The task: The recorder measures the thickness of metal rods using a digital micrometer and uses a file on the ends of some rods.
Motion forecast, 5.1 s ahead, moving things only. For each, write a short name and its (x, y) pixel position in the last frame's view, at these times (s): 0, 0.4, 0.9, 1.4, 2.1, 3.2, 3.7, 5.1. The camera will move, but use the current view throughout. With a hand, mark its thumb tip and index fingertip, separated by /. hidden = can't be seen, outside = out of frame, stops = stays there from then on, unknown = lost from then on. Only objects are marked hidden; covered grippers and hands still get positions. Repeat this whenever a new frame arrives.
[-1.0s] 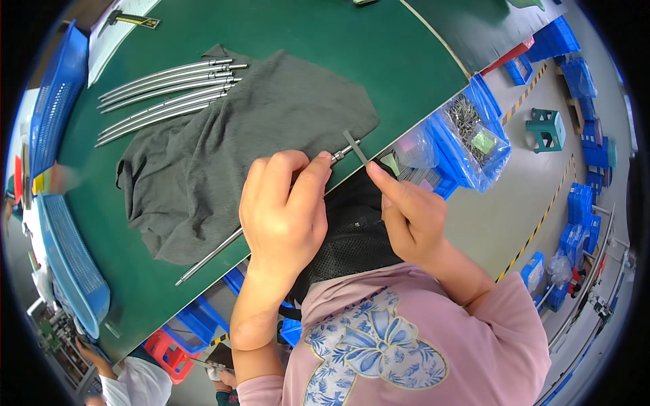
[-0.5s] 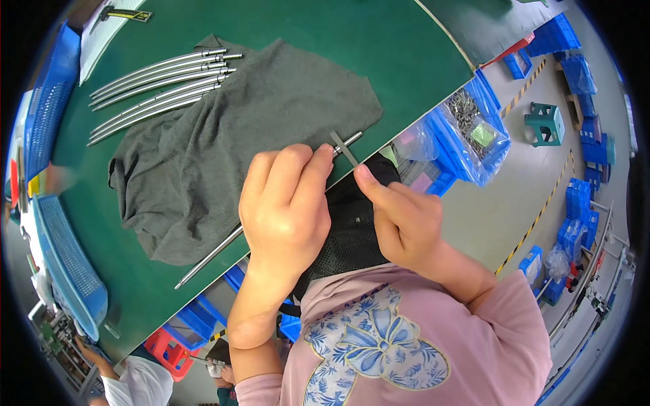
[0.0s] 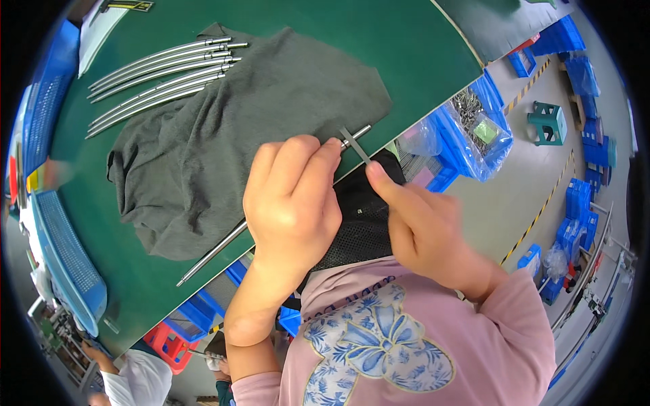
small flat metal file: (357, 148) (344, 132) (341, 124) (347, 131) (359, 150) (328, 111) (330, 117) (376, 93)
right hand: (395, 202)/(371, 162) (391, 195)/(366, 159) (377, 195)/(361, 155) (387, 188)/(367, 155) (384, 196)/(367, 161) (370, 182)/(354, 145) (375, 186)/(356, 149) (385, 129)/(384, 101)

